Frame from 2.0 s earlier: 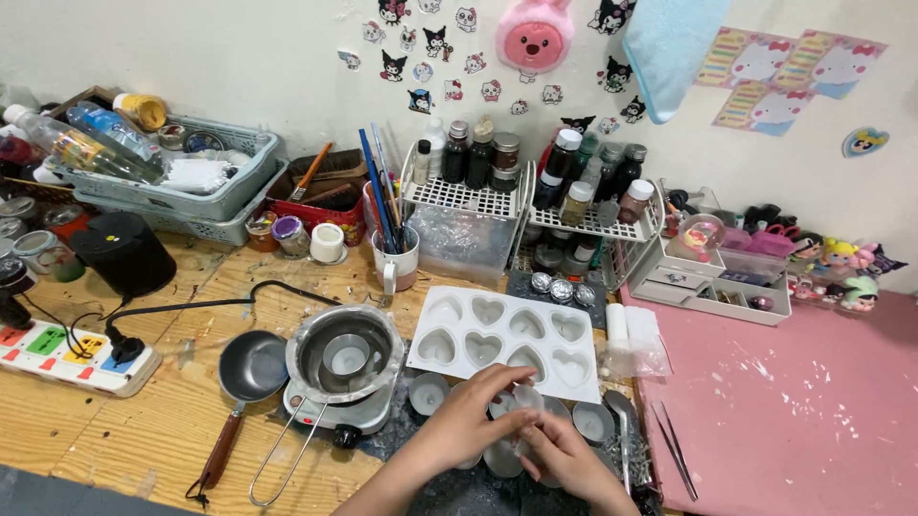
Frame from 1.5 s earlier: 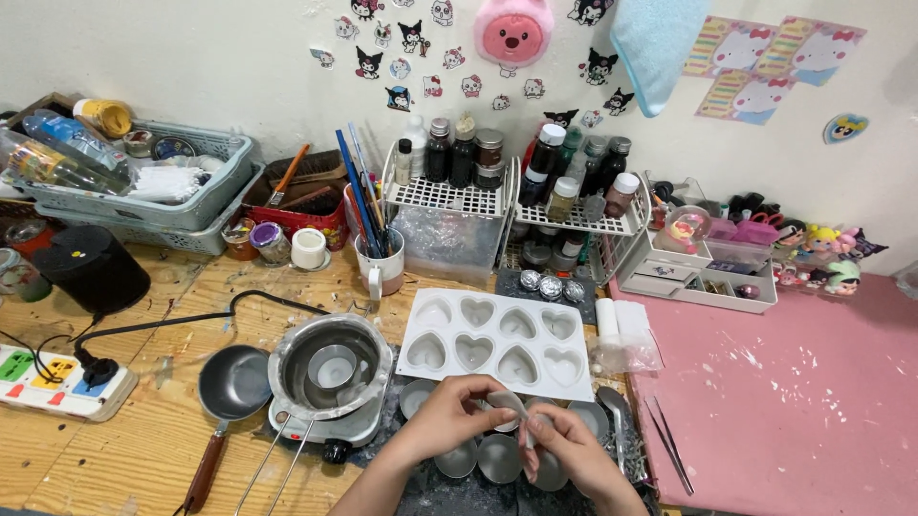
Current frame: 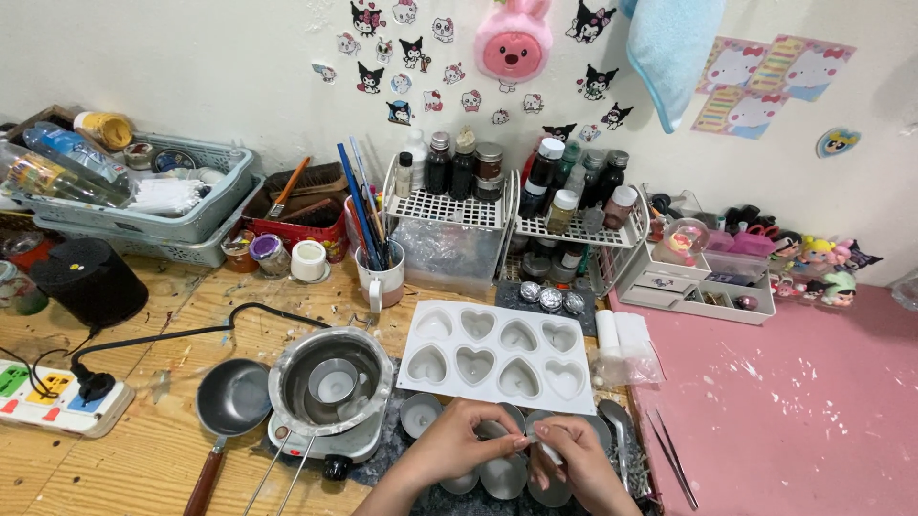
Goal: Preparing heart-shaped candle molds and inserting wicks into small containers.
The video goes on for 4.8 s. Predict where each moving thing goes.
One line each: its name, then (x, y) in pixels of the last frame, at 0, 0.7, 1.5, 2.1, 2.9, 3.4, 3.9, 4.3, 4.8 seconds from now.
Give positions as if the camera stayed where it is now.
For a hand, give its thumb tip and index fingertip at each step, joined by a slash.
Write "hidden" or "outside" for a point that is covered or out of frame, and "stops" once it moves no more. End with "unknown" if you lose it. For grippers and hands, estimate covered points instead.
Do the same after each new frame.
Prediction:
metal tweezers: (674, 460) (674, 460) (674, 460) (674, 460) (674, 460) (674, 460) (672, 455) (673, 443) (658, 440)
small translucent wax piece: (545, 444) (571, 400) (562, 401) (523, 417) (370, 376) (360, 400) stops
left hand: (522, 440)/(516, 444) (484, 412)/(488, 404) (304, 385)/(283, 364) (486, 441)/(483, 423) (424, 474)/(428, 469) (403, 496)/(417, 485) (226, 477)/(306, 482) (320, 505)/(370, 490) (331, 485)/(370, 477)
right hand: (540, 422)/(531, 451) (576, 391)/(556, 394) (564, 396)/(545, 397) (523, 430)/(521, 422) (381, 378)/(351, 371) (510, 446)/(513, 432) (670, 474)/(686, 471) (676, 457)/(687, 454) (661, 450)/(675, 454)

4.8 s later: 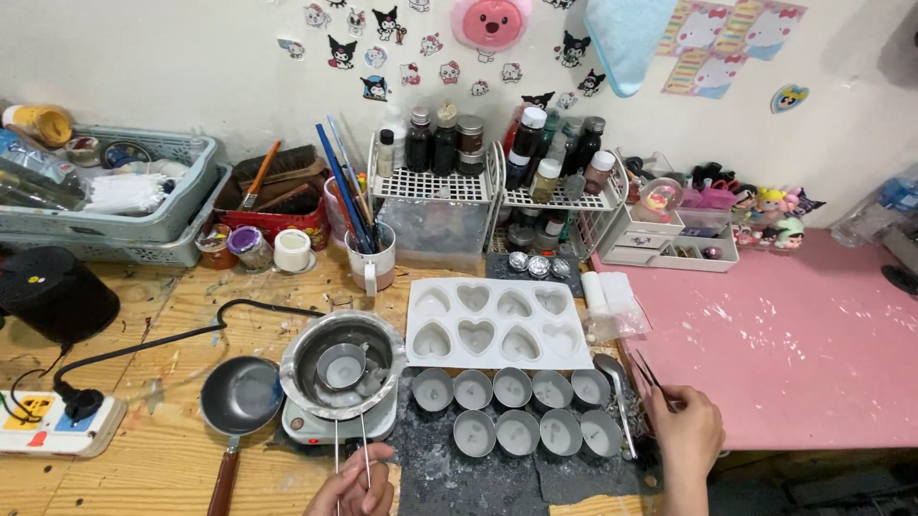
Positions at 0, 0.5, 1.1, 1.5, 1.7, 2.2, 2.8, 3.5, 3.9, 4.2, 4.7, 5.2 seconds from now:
aluminium tealight cup: (341, 367) (341, 367) (341, 367) (341, 367) (341, 367) (341, 367) (335, 372) (313, 372) (303, 376) (303, 376) (310, 366) (324, 376)
metal spoon: (618, 393) (617, 392) (631, 366) (503, 399) (447, 369) (354, 351) (364, 340) (337, 355) (340, 372) (349, 374) (341, 387) (368, 360)
left hand: (353, 466)/(390, 453) (358, 467)/(393, 452) (364, 464)/(399, 448) (368, 466)/(392, 438) (368, 466)/(394, 438) (372, 463)/(398, 438) (368, 462)/(397, 440) (371, 465)/(398, 440) (372, 464)/(400, 441) (372, 462)/(400, 440) (369, 467)/(398, 442) (377, 446)/(409, 429)
right hand: (656, 390)/(667, 393) (613, 403)/(627, 401) (635, 382)/(643, 367) (559, 472)/(502, 378) (457, 379)/(439, 353) (349, 340)/(352, 331) (359, 331)/(365, 335) (367, 360)/(363, 351) (366, 370)/(361, 358) (378, 383)/(376, 373) (379, 410)/(358, 398) (385, 371)/(389, 361)

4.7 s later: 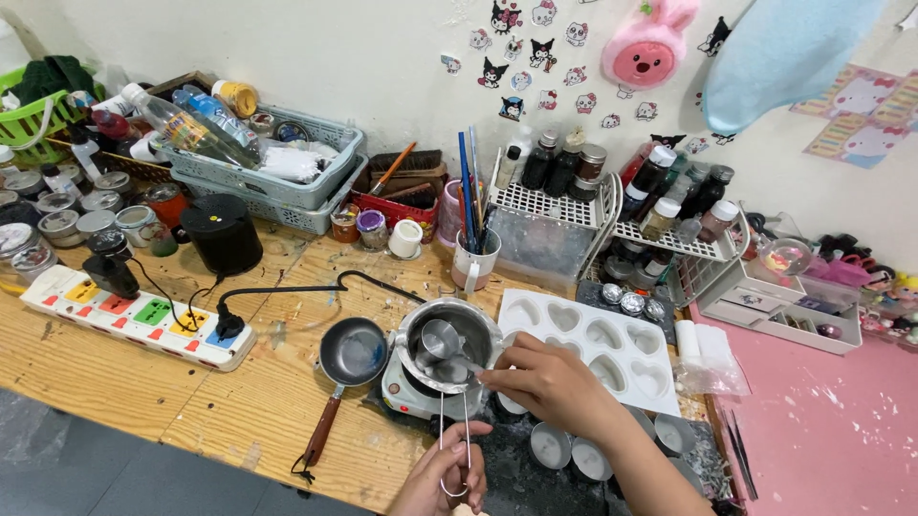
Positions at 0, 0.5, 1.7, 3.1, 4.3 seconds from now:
aluminium tealight cup: (439, 338) (446, 351) (446, 351) (455, 350) (464, 365)
metal spoon: (468, 361) (488, 345) (493, 360) stops
metal tweezers: (740, 454) (740, 454) (746, 435) hidden (498, 390)
left hand: (461, 445)/(486, 431) (470, 428)/(499, 422) (476, 433)/(498, 425) (426, 418)/(469, 430) (434, 420)/(477, 428)
right hand: (494, 391)/(478, 376) (501, 360)/(506, 351) (743, 438)/(752, 432) (504, 371)/(501, 361) (511, 419)/(517, 433)

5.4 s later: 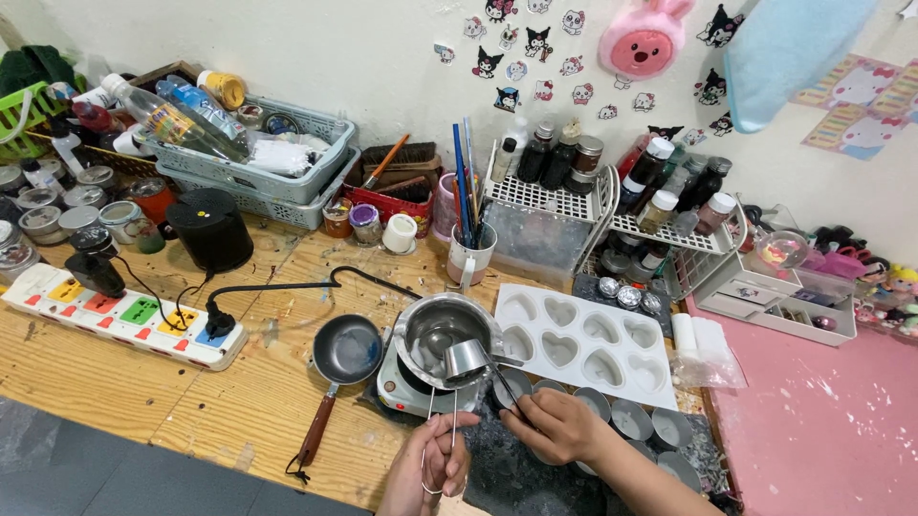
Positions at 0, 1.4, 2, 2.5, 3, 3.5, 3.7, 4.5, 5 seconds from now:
aluminium tealight cup: (465, 360) (508, 430) stops
metal tweezers: (505, 387) (573, 424) (665, 420) (796, 431) (779, 438) (786, 434) stops
left hand: (430, 414)/(473, 422) (424, 411)/(470, 420) (426, 414)/(468, 424) (423, 444)/(455, 437) (524, 511)/(536, 492) (652, 436)/(640, 425) (662, 423)/(647, 377) (663, 398)/(659, 358) (655, 370)/(627, 323)
right hand: (514, 411)/(504, 408) (554, 431)/(550, 426) (648, 420)/(645, 418) (778, 454)/(789, 446) (758, 453)/(772, 457) (678, 339)/(679, 336) (663, 323)/(669, 327) (661, 324)/(667, 328) (647, 336)/(666, 308)

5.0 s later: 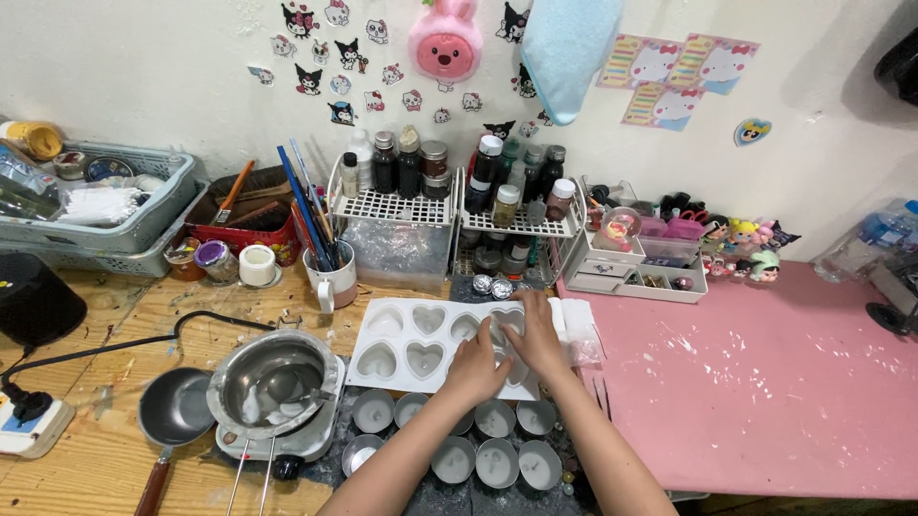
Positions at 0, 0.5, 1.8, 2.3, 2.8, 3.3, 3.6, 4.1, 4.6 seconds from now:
translucent double-heart wax piece: (503, 333) (509, 345) (464, 420) (471, 407) (470, 388) (456, 393) (463, 388) (465, 394) (456, 401)
left hand: (511, 360)/(483, 317) (499, 384)/(477, 346) (463, 403)/(461, 404) (463, 394)/(461, 397) (445, 379)/(450, 385) (453, 396)/(449, 364) (461, 403)/(459, 373) (458, 390)/(458, 379) (460, 392)/(465, 389)
right hand: (501, 328)/(514, 297) (507, 317)/(513, 315) (480, 400)/(466, 408) (493, 387)/(479, 402) (508, 377)/(488, 383) (486, 400)/(476, 383) (486, 402)/(478, 379) (483, 395)/(479, 388) (479, 395)/(476, 381)

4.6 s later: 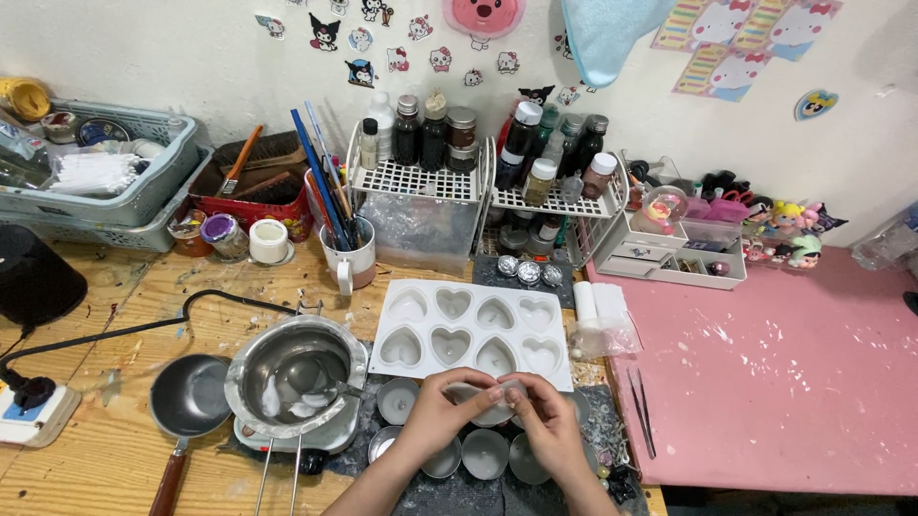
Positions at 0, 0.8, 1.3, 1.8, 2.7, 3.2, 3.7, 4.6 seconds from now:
translucent double-heart wax piece: (488, 401) (498, 408) (542, 398) (528, 392) (524, 391) (518, 390) (527, 402) (511, 409)
left hand: (494, 394)/(497, 390) (500, 395)/(502, 390) (471, 368)/(478, 362) (479, 379)/(482, 362) (312, 412)/(297, 365) (418, 422)/(416, 383) (513, 408)/(512, 385) (496, 420)/(500, 393)
right hand: (512, 396)/(507, 379) (517, 391)/(512, 383) (573, 379)/(567, 371) (575, 375)/(566, 364) (561, 372)/(551, 361) (555, 376)/(546, 364) (541, 396)/(540, 382) (529, 420)/(530, 418)

